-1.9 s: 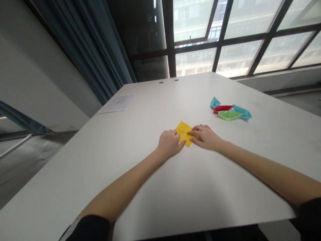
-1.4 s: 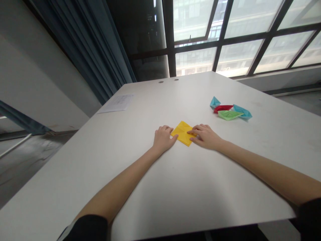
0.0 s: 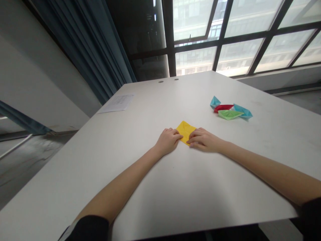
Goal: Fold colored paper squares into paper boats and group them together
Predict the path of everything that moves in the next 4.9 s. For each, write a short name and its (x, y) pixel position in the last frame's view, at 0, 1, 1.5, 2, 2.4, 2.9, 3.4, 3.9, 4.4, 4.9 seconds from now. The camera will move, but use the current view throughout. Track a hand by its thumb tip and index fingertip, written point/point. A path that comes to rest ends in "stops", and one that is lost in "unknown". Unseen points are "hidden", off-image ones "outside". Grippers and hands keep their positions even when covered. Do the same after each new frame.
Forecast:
yellow folded paper: (186, 133) (185, 127) (184, 120) (185, 123) (185, 129) (186, 132) (186, 132) (185, 134) stops
left hand: (178, 139)/(183, 138) (177, 130)/(174, 128) (178, 128)/(172, 127) (171, 129)/(170, 126) (178, 133)/(181, 132) (183, 140)/(180, 141) (176, 136)/(177, 129) (175, 136)/(178, 133) (186, 141)/(180, 136) (177, 134)/(173, 134)
right hand: (191, 146)/(188, 144) (193, 138)/(191, 136) (192, 128)/(195, 120) (199, 126)/(195, 125) (192, 137)/(189, 137) (193, 133)/(191, 127) (193, 134)/(193, 126) (199, 133)/(193, 133) (189, 139)/(186, 135) (190, 140)/(186, 135)

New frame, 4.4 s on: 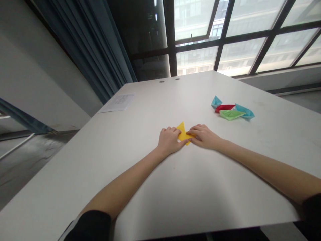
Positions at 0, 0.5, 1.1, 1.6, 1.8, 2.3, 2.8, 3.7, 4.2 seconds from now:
left hand: (187, 140)/(181, 136) (178, 133)/(174, 134) (174, 134)/(176, 132) (176, 137)/(181, 137) (177, 137)/(181, 137) (183, 137)/(183, 133) (183, 137)/(184, 133) (185, 134)/(185, 135) (186, 133)/(184, 131)
right hand: (190, 139)/(187, 135) (191, 140)/(187, 134) (191, 139)/(187, 134) (192, 139)/(187, 133) (192, 139)/(186, 137) (193, 144)/(185, 145) (192, 135)/(188, 132) (191, 132)/(188, 130) (193, 129)/(189, 127)

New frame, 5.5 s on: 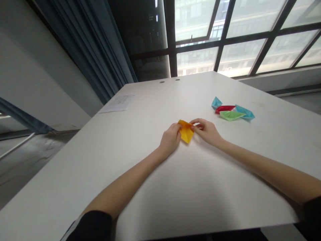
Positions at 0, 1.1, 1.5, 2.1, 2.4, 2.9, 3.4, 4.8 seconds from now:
yellow folded paper: (186, 131) (182, 132) (182, 131) (182, 136) (183, 137) (181, 136) (183, 132) (187, 132)
left hand: (178, 133)/(183, 129) (180, 131)/(179, 122) (180, 130)/(177, 120) (181, 132)/(183, 128) (181, 132)/(182, 132) (177, 131)/(179, 129) (176, 131)/(180, 123) (179, 132)/(184, 127)
right hand: (194, 128)/(190, 125) (190, 136)/(185, 129) (190, 136)/(185, 128) (192, 132)/(188, 123) (193, 135)/(188, 131) (195, 136)/(190, 133) (194, 131)/(192, 130) (195, 130)/(190, 126)

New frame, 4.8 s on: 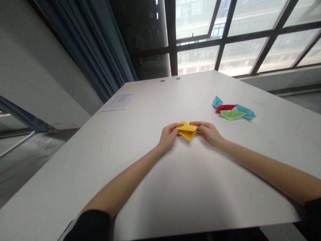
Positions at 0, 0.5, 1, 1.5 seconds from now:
left hand: (179, 130)/(184, 125) (182, 132)/(183, 129) (185, 138)/(187, 132) (188, 141)/(186, 129)
right hand: (196, 128)/(191, 124) (193, 132)/(188, 127) (195, 134)/(190, 131) (194, 135)/(189, 133)

